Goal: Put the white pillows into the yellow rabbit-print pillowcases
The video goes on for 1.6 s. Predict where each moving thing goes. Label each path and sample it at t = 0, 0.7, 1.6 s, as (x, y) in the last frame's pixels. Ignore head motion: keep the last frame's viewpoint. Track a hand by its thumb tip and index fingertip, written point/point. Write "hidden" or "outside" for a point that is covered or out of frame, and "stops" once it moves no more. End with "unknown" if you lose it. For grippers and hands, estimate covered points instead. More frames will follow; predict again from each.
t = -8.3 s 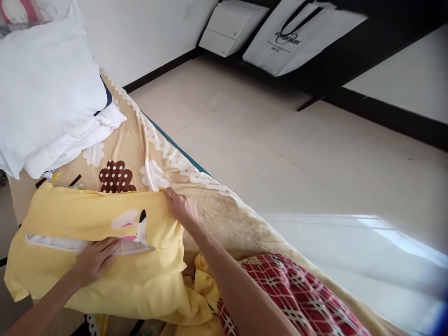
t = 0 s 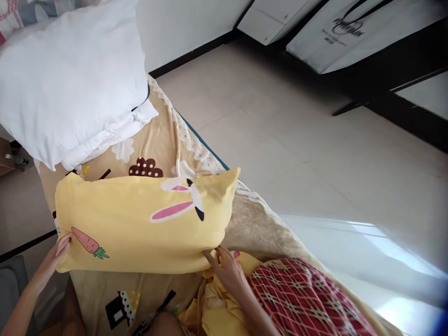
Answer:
white pillow in yellow rabbit-print pillowcase: (143, 224) (132, 221) (140, 211)
left hand: (68, 242)/(74, 233) (81, 238)/(78, 224) (99, 189)/(93, 181)
right hand: (204, 248)/(206, 242) (197, 245)/(201, 230) (176, 192)/(182, 180)

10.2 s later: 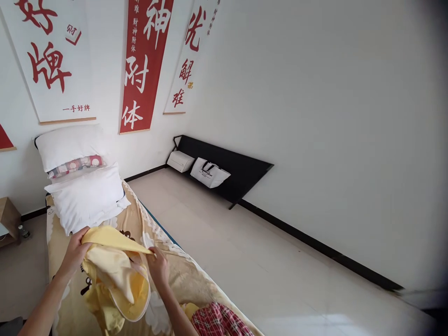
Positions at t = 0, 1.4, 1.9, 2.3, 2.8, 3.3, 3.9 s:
yellow rabbit-print pillowcase: (118, 273) (118, 270) (129, 277) (140, 285) (158, 297) (144, 300) (140, 291)
left hand: (92, 243)/(93, 240) (34, 243)/(29, 239) unknown
right hand: (150, 254)/(147, 253) (212, 275)/(207, 272) unknown

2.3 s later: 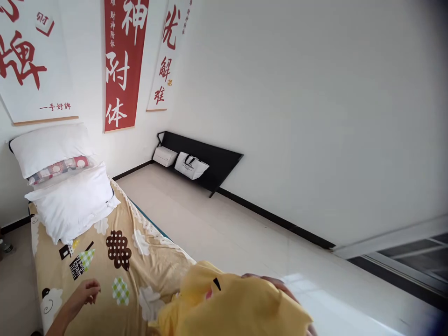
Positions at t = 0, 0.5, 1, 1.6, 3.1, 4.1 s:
yellow rabbit-print pillowcase: (132, 292) (151, 304) (137, 307) (133, 298) (117, 291) (132, 277)

